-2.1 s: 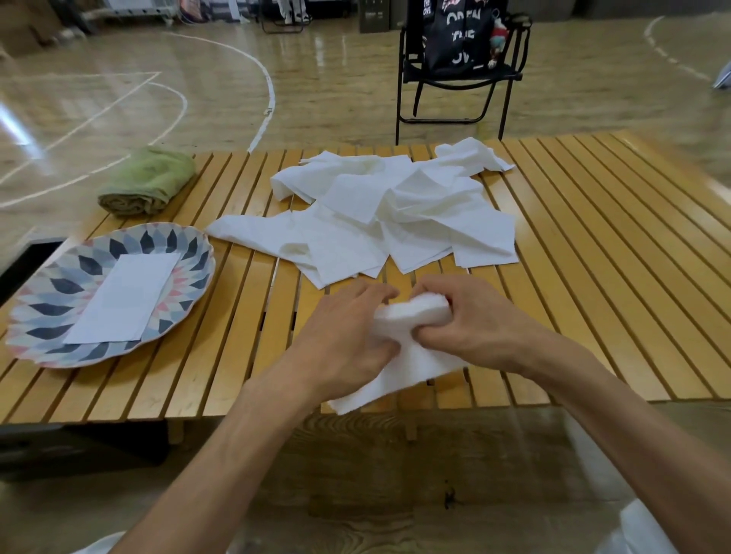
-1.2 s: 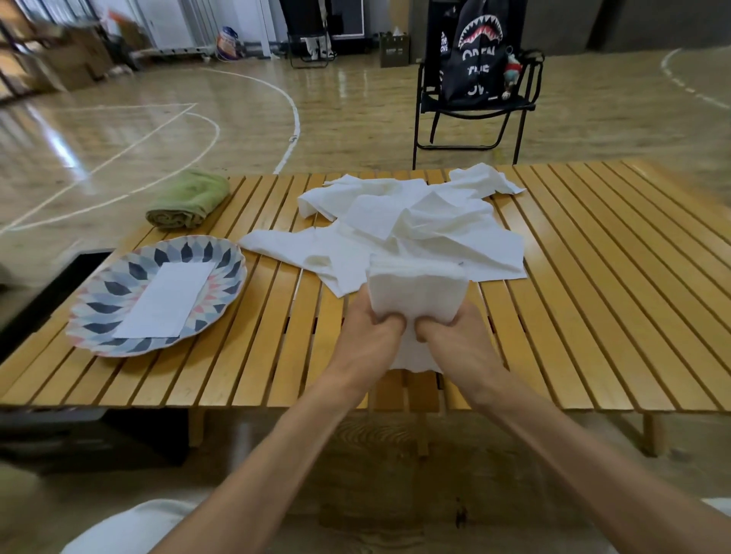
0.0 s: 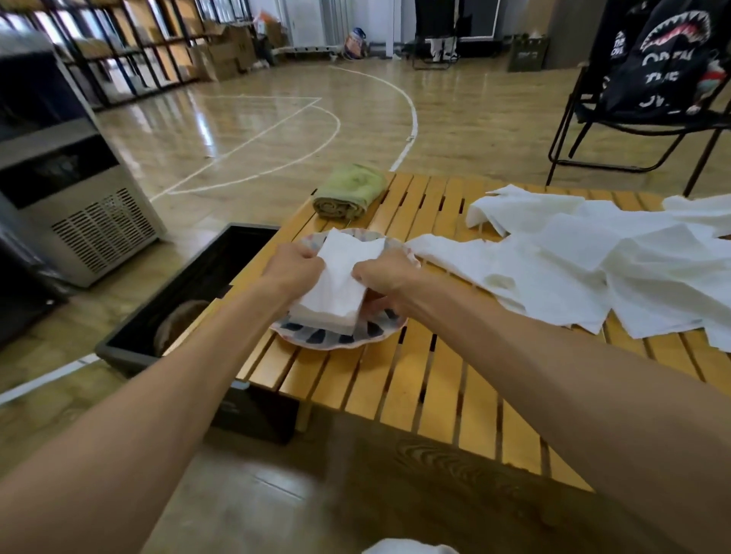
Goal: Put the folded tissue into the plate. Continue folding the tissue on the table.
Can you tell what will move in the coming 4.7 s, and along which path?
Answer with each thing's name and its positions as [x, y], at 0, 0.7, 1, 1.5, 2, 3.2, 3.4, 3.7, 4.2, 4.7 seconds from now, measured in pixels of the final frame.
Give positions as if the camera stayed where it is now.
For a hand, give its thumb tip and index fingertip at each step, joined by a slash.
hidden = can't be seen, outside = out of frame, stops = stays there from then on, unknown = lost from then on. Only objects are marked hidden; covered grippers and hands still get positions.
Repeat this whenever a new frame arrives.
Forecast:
stack of folded white tissues: [337, 280] [344, 283] [351, 278] [349, 289] stops
white tissue: [574, 241] [574, 241] [574, 241] [574, 241] [608, 237] outside outside outside stops
left hand: [319, 261]/[325, 263] [334, 305]/[349, 261] [345, 304]/[354, 262] [542, 317]/[549, 293] [602, 275]/[613, 261] [582, 379]/[567, 353] [633, 399]/[634, 366] [638, 415]/[637, 368] [651, 414]/[653, 373] [665, 390]/[662, 352]
right hand: [361, 272]/[366, 272] [345, 309]/[351, 279] [351, 303]/[359, 286] [602, 345]/[589, 349] [662, 327]/[647, 312] [722, 410]/[724, 369] [711, 400]/[706, 363] outside [725, 351]/outside outside

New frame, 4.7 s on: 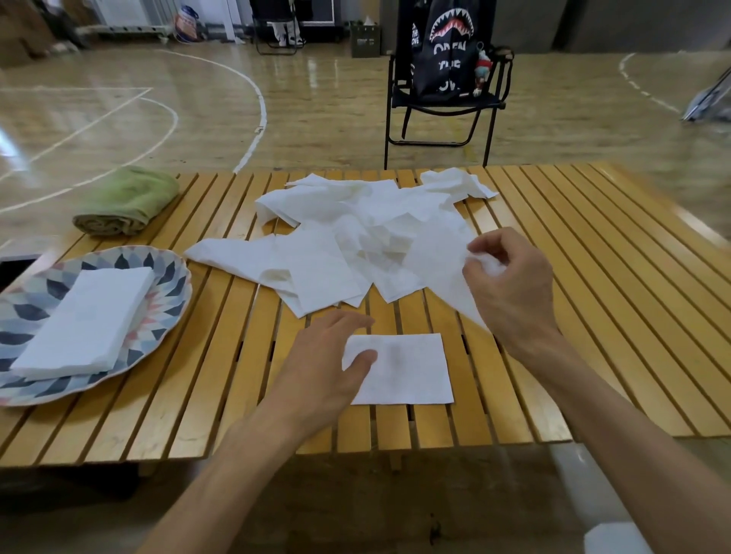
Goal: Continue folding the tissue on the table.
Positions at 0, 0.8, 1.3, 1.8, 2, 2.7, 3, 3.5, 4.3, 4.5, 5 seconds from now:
white tissue: [450, 265] [367, 340] [383, 365] [380, 376] [385, 378] [387, 377] [387, 377] [387, 377] [387, 377] [387, 377] hidden
white tissue: hidden [466, 267] [466, 267] [466, 267] [466, 267] [466, 267] [465, 252] [456, 257] [377, 327] [382, 352] [380, 368]
left hand: [375, 345]/[378, 312] [319, 307]/[334, 299] [328, 331]/[329, 343] [323, 331]/[313, 335] [357, 343]/[361, 329] [366, 357]/[373, 332] [364, 352]/[368, 328] [372, 345]/[363, 304] [339, 305]/[350, 302] [336, 328]/[345, 339] [333, 345]/[330, 356]
right hand: [470, 260]/[470, 245] [397, 333]/[397, 309] [427, 355]/[432, 361] [426, 353]/[445, 363] [426, 337]/[438, 338] [435, 315]/[450, 288] [485, 272]/[472, 273] [462, 263]/[470, 232] [418, 307]/[410, 306] [420, 328]/[418, 330] [419, 340]/[425, 338]

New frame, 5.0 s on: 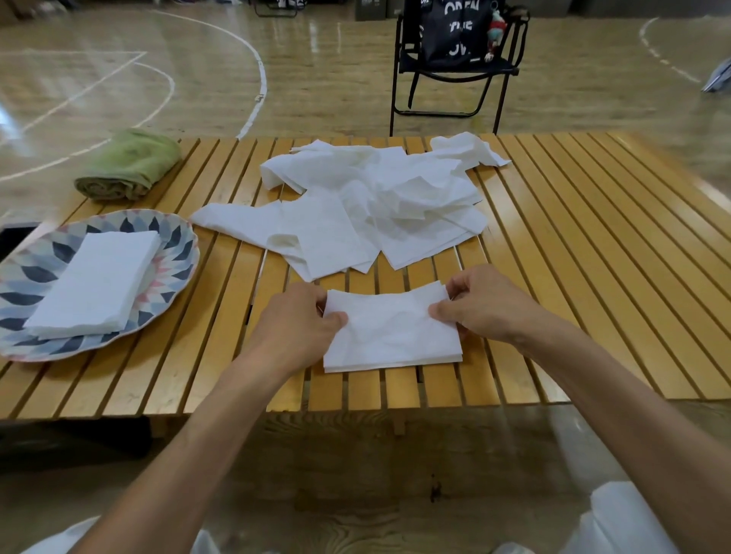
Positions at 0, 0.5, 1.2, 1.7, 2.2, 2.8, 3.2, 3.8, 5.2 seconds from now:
white tissue: [330, 235] [330, 235] [330, 235] [330, 235] [330, 235] [359, 241] [397, 240] [393, 278] [391, 328]
left hand: [343, 309]/[340, 319] [345, 312]/[339, 319] [343, 313]/[329, 309] [367, 314]/[369, 299] [340, 294]/[333, 264] [376, 298]/[398, 273] [349, 261]/[334, 205] [352, 277]/[341, 253] [338, 301]/[337, 312]
right hand: [429, 305]/[434, 304] [429, 309]/[435, 305] [436, 309]/[447, 296] [407, 333]/[399, 316] [395, 335]/[382, 311] [397, 288]/[403, 237] [424, 247]/[422, 257] [440, 234]/[430, 237] [434, 312]/[438, 301]

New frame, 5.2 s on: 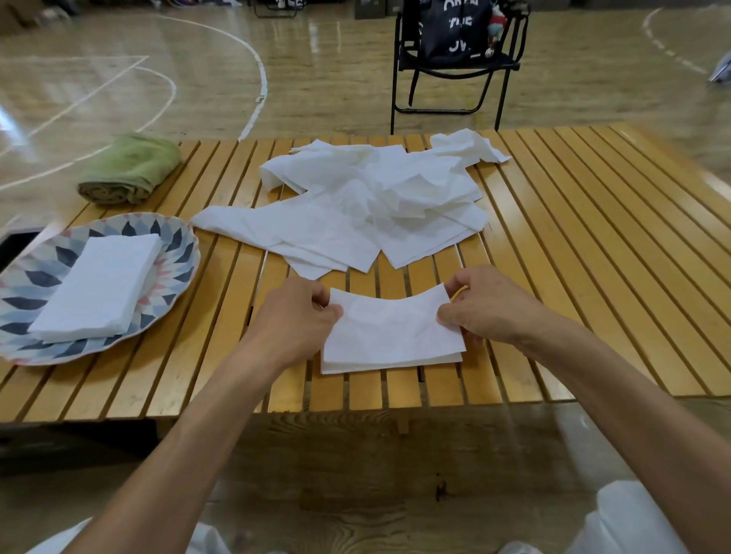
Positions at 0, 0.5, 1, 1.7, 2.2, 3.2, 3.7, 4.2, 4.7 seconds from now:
white tissue: [336, 235] [336, 235] [336, 235] [345, 225] [396, 274] [389, 300] [388, 316] [387, 321] [387, 323]
left hand: [338, 301]/[337, 312] [342, 305]/[337, 291] [351, 296]/[352, 280] [359, 273]/[367, 241] [385, 311]/[422, 309] [333, 285]/[327, 309] [334, 300]/[332, 310] [330, 304]/[327, 311] [367, 308]/[372, 296]
right hand: [435, 311]/[438, 300] [428, 302]/[434, 285] [396, 324]/[390, 313] [396, 310]/[390, 295] [420, 270]/[405, 273] [434, 291]/[434, 294] [432, 306]/[432, 306] [433, 311]/[441, 314] [418, 299]/[424, 285]

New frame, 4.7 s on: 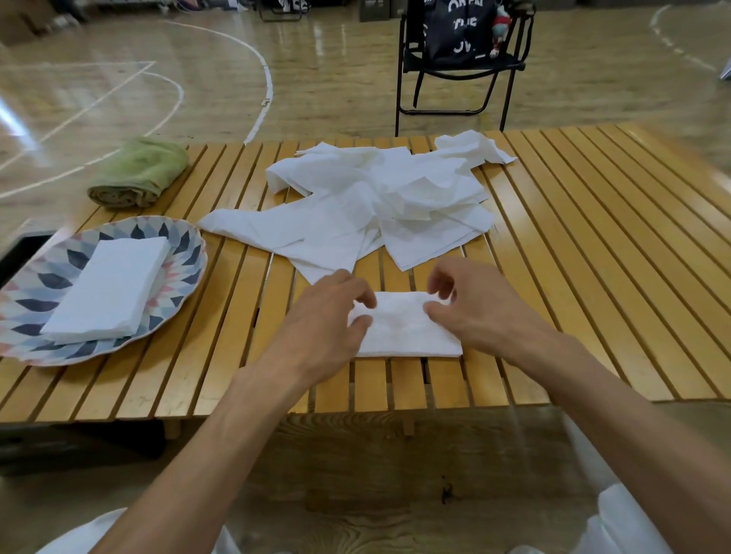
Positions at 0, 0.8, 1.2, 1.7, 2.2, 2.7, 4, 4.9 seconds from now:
white tissue: [330, 236] [330, 236] [337, 225] [407, 274] [401, 256] [383, 261] [389, 322] [379, 325]
left hand: [372, 310]/[377, 298] [353, 293]/[347, 270] [351, 268]/[361, 238] [326, 257]/[356, 258] [338, 259]/[344, 232] [326, 234]/[322, 247] [324, 296]/[310, 275] [350, 303]/[331, 279]
right hand: [423, 301]/[429, 286] [403, 321]/[398, 307] [407, 299]/[402, 295] [446, 241]/[416, 270] [454, 250]/[447, 223] [434, 261]/[431, 272] [442, 289]/[449, 281] [400, 318]/[392, 303]

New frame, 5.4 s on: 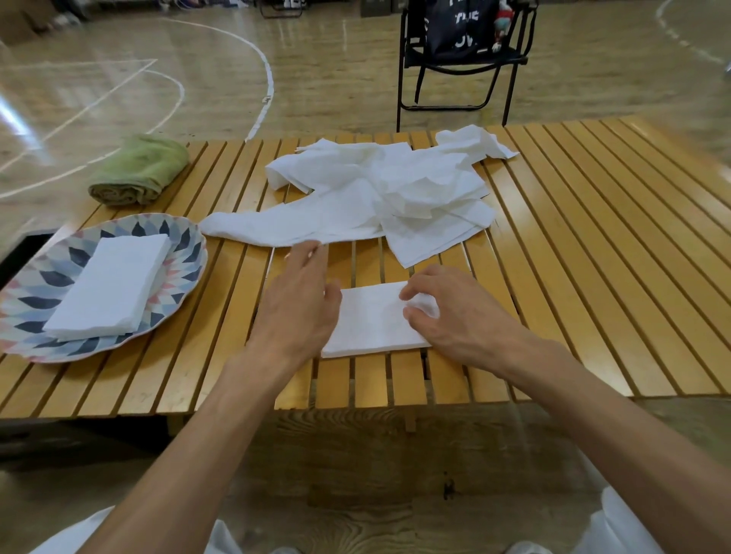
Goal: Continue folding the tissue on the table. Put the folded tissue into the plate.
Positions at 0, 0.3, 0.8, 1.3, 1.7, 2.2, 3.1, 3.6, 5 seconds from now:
white tissue: [330, 231] [363, 252] [356, 257] [381, 254] [392, 290] [391, 310] [399, 316] [397, 324] [403, 262]
left hand: [335, 275]/[328, 247] [323, 233]/[331, 222] [329, 229]/[331, 214] [325, 231]/[327, 219] [329, 269]/[334, 280] [330, 286]/[328, 278] [368, 298]/[373, 280] [380, 318]/[384, 309] [396, 285]/[417, 234]
right hand: [403, 304]/[397, 291] [416, 283]/[424, 243] [383, 300]/[382, 282] [431, 239]/[427, 241] [438, 269]/[437, 275] [438, 285]/[444, 268] [438, 279]/[435, 265] [414, 309]/[408, 269] [402, 277]/[390, 249]

